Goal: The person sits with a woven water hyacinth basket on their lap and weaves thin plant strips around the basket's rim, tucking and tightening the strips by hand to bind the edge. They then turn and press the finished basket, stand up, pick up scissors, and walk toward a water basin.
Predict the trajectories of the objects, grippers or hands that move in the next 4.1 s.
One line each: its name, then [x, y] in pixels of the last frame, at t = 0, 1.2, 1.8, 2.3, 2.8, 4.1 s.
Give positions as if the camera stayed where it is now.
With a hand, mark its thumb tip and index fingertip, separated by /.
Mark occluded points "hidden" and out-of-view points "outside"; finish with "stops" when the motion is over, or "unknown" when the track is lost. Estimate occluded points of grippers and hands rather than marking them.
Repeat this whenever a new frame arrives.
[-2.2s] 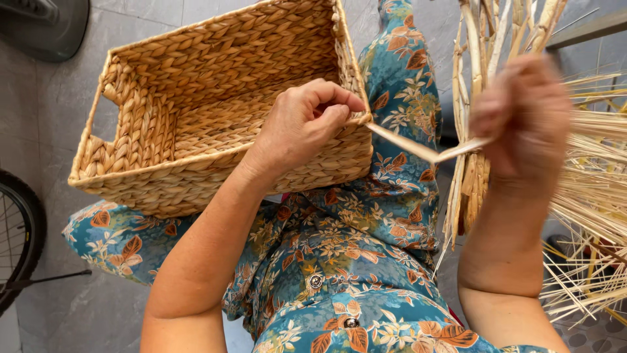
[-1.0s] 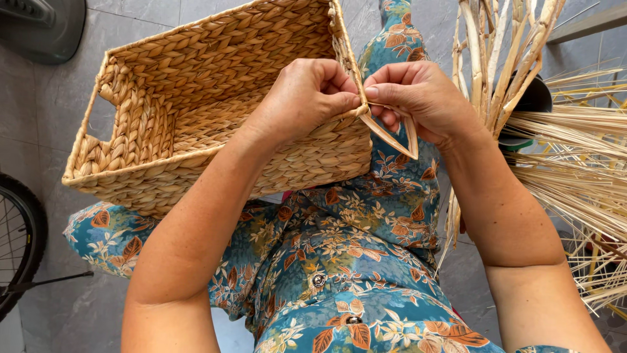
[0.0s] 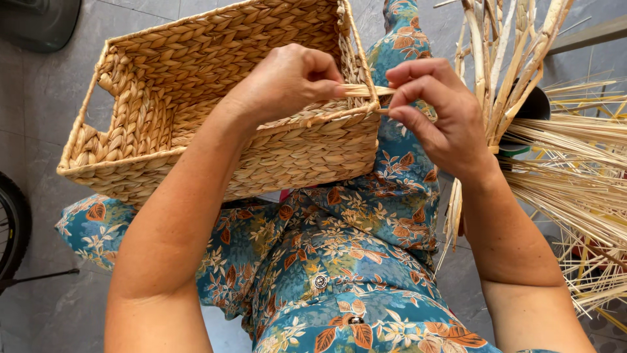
dried water hyacinth strip: [361, 91] [316, 63] [329, 76] [357, 69] [363, 87] [362, 199]
left hand: [344, 91]/[333, 94] [272, 87]/[275, 53] [305, 89]/[299, 78] [344, 129]/[343, 121] [345, 139]/[356, 122] [356, 268]/[341, 258]
right hand: [392, 109]/[397, 103] [331, 65]/[320, 67] [336, 70]/[329, 65] [356, 59]/[347, 68] [366, 68]/[352, 82] [375, 181]/[359, 165]

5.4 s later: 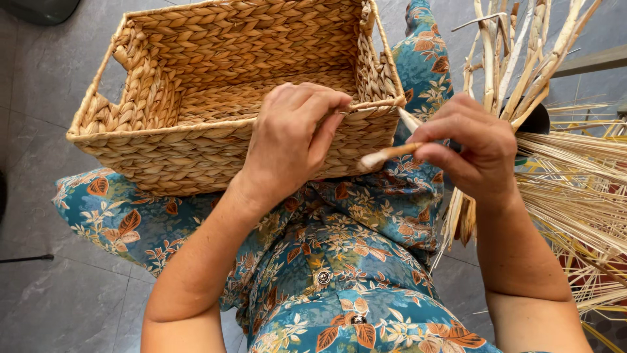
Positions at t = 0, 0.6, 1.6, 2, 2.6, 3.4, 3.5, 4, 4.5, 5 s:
dried water hyacinth strip: [404, 147] [399, 132] [353, 97] [315, 95] [317, 84] [366, 83] [365, 84] [355, 103] [346, 143] [320, 139]
left hand: [340, 113]/[344, 101] [366, 118]/[355, 109] [312, 76]/[313, 78] [263, 87]/[263, 86] [274, 76]/[264, 70] [332, 133]/[342, 117] [334, 133]/[345, 114] [339, 133]/[344, 118] [339, 165]/[334, 165] [297, 158]/[288, 129]
right hand: [413, 149]/[418, 141] [413, 147]/[429, 149] [387, 124]/[400, 113] [381, 71]/[378, 64] [312, 80]/[303, 69] [379, 67]/[371, 69] [378, 70]/[371, 73] [360, 90]/[351, 94] [361, 102]/[350, 98] [375, 96]/[371, 86]

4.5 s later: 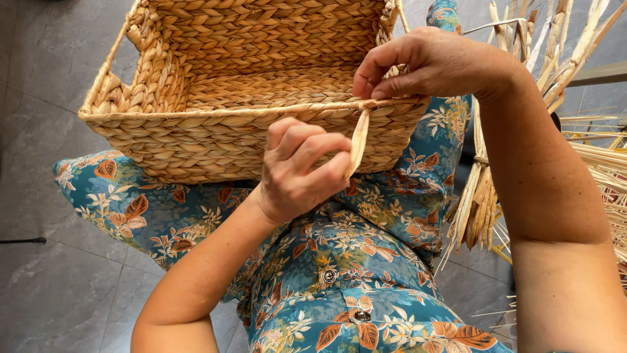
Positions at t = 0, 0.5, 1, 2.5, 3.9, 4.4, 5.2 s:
dried water hyacinth strip: [360, 139] [334, 134] [376, 115] [360, 102] [347, 95] [333, 100] [316, 117]
left hand: [349, 161]/[346, 161] [310, 151]/[302, 121] [312, 122]/[308, 102] [353, 95]/[353, 92] [322, 121]/[332, 108] [334, 112]/[328, 110] [291, 120]/[290, 125]
right hand: [374, 99]/[363, 95] [391, 94]/[388, 83] [370, 134]/[368, 120] [361, 113]/[375, 110] [360, 89]/[352, 84] [346, 97]/[340, 91] [345, 99]/[335, 84]

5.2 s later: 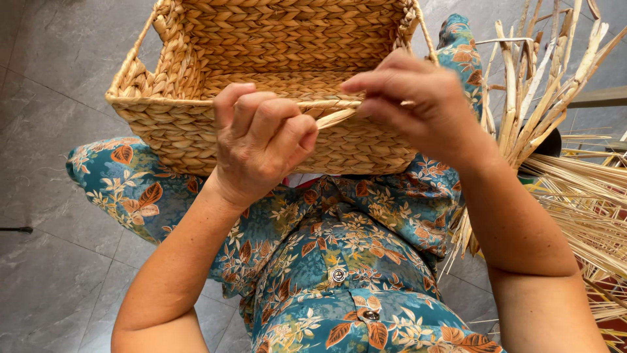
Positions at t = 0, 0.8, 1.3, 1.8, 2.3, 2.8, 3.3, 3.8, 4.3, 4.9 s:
dried water hyacinth strip: [333, 119] [335, 104] [345, 101] [326, 91] [331, 94] [320, 100] [318, 100] hidden hidden hidden
left hand: [308, 120]/[308, 124] [339, 112]/[331, 101] [342, 96]/[348, 94] [308, 81]/[307, 78] [310, 126]/[318, 108] [313, 113]/[310, 105] [318, 109]/[309, 108] [316, 132]/[297, 98] [337, 134]/[325, 89] [336, 133]/[327, 98]
right hand: [361, 103]/[354, 88] [353, 116]/[373, 116] [345, 110]/[365, 112] [348, 73]/[347, 69] [345, 85]/[336, 83] [332, 97]/[327, 91] [327, 92]/[324, 83] [371, 122]/[381, 87] [401, 126]/[398, 87] [400, 122]/[399, 98]

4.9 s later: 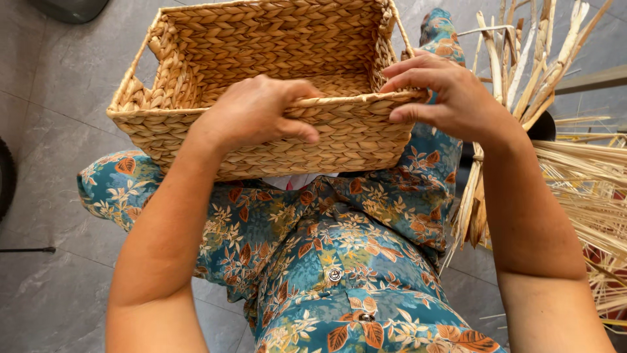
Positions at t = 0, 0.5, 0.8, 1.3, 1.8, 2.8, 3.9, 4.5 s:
woven rectangular basket: [272, 86] [272, 77] [286, 84] [285, 90] [298, 85] [274, 80] [269, 98] [283, 94]
left hand: [325, 135]/[315, 102] [267, 124]/[255, 102] [219, 135]/[207, 113] [229, 83]/[209, 101] [152, 58]/[146, 58] [109, 157]/[146, 169] [164, 172]/[160, 174] [156, 169]/[167, 163]
right hand: [388, 120]/[385, 97] [373, 110]/[379, 88] [270, 130]/[280, 90] [269, 102]/[270, 87] [443, 42]/[439, 17] [486, 35]/[470, 23] [376, 180]/[386, 111] [272, 218]/[250, 148]

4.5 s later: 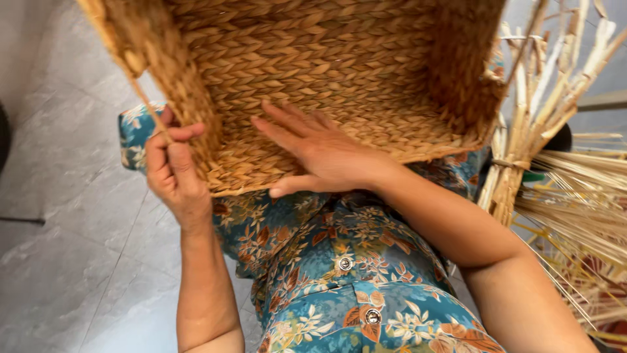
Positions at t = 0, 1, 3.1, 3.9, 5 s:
woven rectangular basket: [313, 78] [333, 81] [289, 84] [253, 90] [258, 96]
left hand: [178, 142]/[189, 137] [193, 155]/[204, 155] [78, 1]/outside [210, 128]/[130, 67] [307, 82]/outside
right hand: [288, 204]/[271, 132] [289, 157]/[276, 123] [364, 10]/[349, 27] [322, 12]/[254, 32] [301, 31]/[255, 35]

